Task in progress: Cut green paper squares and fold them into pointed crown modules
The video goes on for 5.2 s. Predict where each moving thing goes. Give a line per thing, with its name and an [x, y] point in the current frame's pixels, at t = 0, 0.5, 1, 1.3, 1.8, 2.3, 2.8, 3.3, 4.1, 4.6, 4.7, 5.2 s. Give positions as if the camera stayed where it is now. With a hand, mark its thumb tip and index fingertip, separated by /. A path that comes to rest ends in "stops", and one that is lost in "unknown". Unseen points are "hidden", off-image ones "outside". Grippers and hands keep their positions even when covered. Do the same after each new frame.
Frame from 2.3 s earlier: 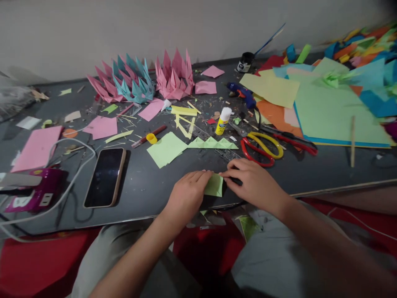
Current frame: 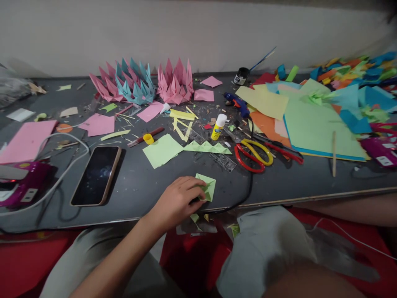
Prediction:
folded light green paper module: [207, 186] [207, 184] [202, 182] [201, 180] [203, 178] [203, 177] [203, 176] [203, 176] [202, 179] [203, 177] [205, 178] [194, 172]
left hand: [205, 199]/[204, 201] [203, 197]/[204, 200] [200, 191]/[204, 184] [196, 189]/[201, 177] [199, 190]/[203, 190] [207, 193]/[204, 189] [207, 191]/[205, 189] [207, 190]/[206, 190] [208, 204]/[209, 195] [200, 191]/[207, 186] [201, 191]/[209, 184] [195, 187]/[194, 190]

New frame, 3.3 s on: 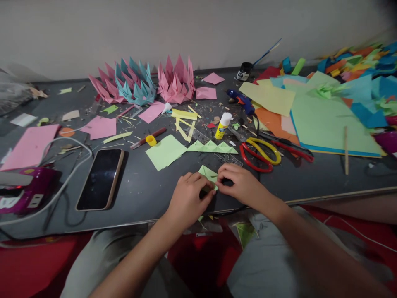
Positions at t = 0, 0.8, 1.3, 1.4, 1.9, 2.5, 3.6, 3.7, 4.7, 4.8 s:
folded light green paper module: [208, 176] [207, 180] [208, 178] [210, 179] [199, 173] [205, 197] [215, 202] [215, 202] [216, 207] [216, 207]
left hand: [212, 191]/[211, 191] [214, 206]/[215, 196] [205, 193]/[213, 187] [206, 193]/[215, 185] [200, 188]/[199, 192] [203, 175]/[201, 183] [199, 192]/[205, 193] [201, 190]/[205, 193] [204, 194]/[206, 194] [204, 194]/[207, 193]
right hand: [218, 182]/[219, 185] [219, 183]/[219, 182] [220, 183]/[215, 184] [220, 183]/[215, 184] [209, 197]/[208, 189] [215, 186]/[212, 187] [215, 187]/[206, 187] [214, 186]/[206, 186] [224, 191]/[214, 192] [224, 193]/[214, 192]

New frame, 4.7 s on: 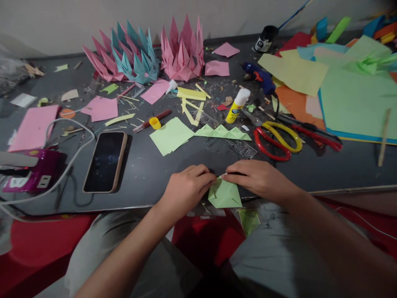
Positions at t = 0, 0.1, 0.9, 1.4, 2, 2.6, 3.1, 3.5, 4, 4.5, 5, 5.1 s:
folded light green paper module: [224, 195] [224, 194] [224, 193] [224, 194] [225, 195] [226, 193] [225, 193] [224, 194] [224, 189] [207, 186] [209, 199] [209, 197]
left hand: [211, 180]/[213, 180] [211, 181]/[214, 180] [210, 184]/[213, 183] [206, 181]/[212, 179] [207, 189]/[214, 182] [205, 191]/[215, 181] [202, 193]/[213, 185] [201, 195]/[213, 187] [215, 208]/[215, 186] [195, 183]/[191, 156] [203, 181]/[206, 173] [203, 180]/[206, 172]
right hand: [234, 179]/[221, 179] [234, 180]/[222, 179] [233, 179]/[223, 180] [232, 176]/[221, 181] [232, 178]/[219, 179] [240, 168]/[226, 176] [240, 173]/[225, 177] [238, 175]/[226, 176] [239, 195]/[236, 204] [227, 187]/[220, 192] [219, 183]/[208, 178] [219, 183]/[207, 177]

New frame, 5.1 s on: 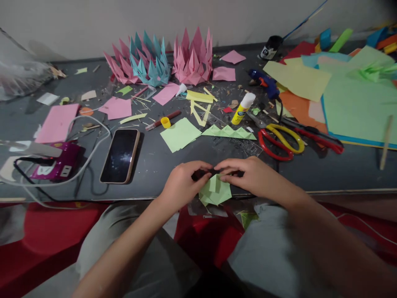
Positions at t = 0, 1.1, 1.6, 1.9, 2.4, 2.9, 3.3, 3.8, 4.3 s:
folded light green paper module: [215, 190] [226, 182] [227, 183] [226, 184] [225, 183] [225, 182] [222, 187] [211, 163] [208, 164]
left hand: [209, 175]/[213, 168] [214, 169]/[218, 170] [213, 170]/[216, 169] [211, 176]/[215, 172] [209, 180]/[218, 171] [203, 176]/[215, 170] [206, 176]/[213, 175] [208, 179]/[210, 178] [211, 183]/[212, 182]
right hand: [224, 178]/[213, 172] [224, 165]/[222, 171] [230, 167]/[222, 172] [231, 167]/[222, 171] [227, 167]/[219, 170] [236, 161]/[223, 167] [236, 160]/[226, 162] [223, 173]/[217, 176] [225, 176]/[220, 178]

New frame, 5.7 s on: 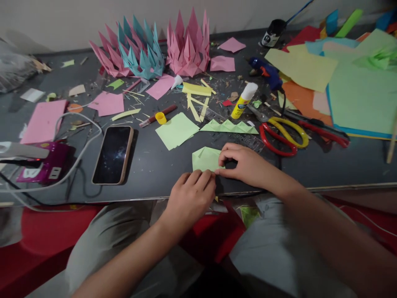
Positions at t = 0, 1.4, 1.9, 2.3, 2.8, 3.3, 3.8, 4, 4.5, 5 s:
left hand: [212, 185]/[214, 178] [206, 170]/[205, 169] [195, 163]/[203, 166] [204, 185]/[210, 176] [212, 193]/[213, 180] [209, 191]/[213, 177] [206, 189]/[212, 176] [208, 187]/[212, 175] [195, 150]/[192, 152] [201, 151]/[202, 153]
right hand: [216, 169]/[221, 168] [219, 185]/[212, 179] [215, 185]/[209, 179] [222, 179]/[215, 176] [219, 168]/[218, 170] [213, 165]/[212, 166] [216, 157]/[212, 156] [215, 156]/[211, 147] [214, 151]/[212, 148] [215, 152]/[212, 149]

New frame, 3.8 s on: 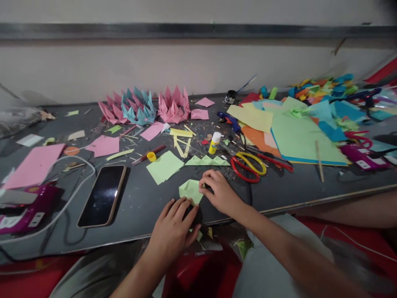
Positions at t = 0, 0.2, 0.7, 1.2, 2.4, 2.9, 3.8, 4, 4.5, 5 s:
folded light green paper module: [191, 191] [192, 189] [192, 190] [197, 193] [200, 193] stops
left hand: [195, 220]/[199, 207] [196, 218]/[198, 206] [183, 184]/[180, 185] [189, 184]/[189, 186] [192, 191]/[194, 184] [188, 191]/[195, 183] [188, 189]/[190, 183] [175, 183]/[173, 177] [162, 186]/[166, 187] [154, 178]/[154, 180]
right hand: [201, 189]/[198, 188] [200, 188]/[196, 180] [199, 183]/[197, 181] [200, 184]/[197, 182] [202, 183]/[196, 184] [202, 188]/[200, 188] [209, 189]/[212, 200] stops

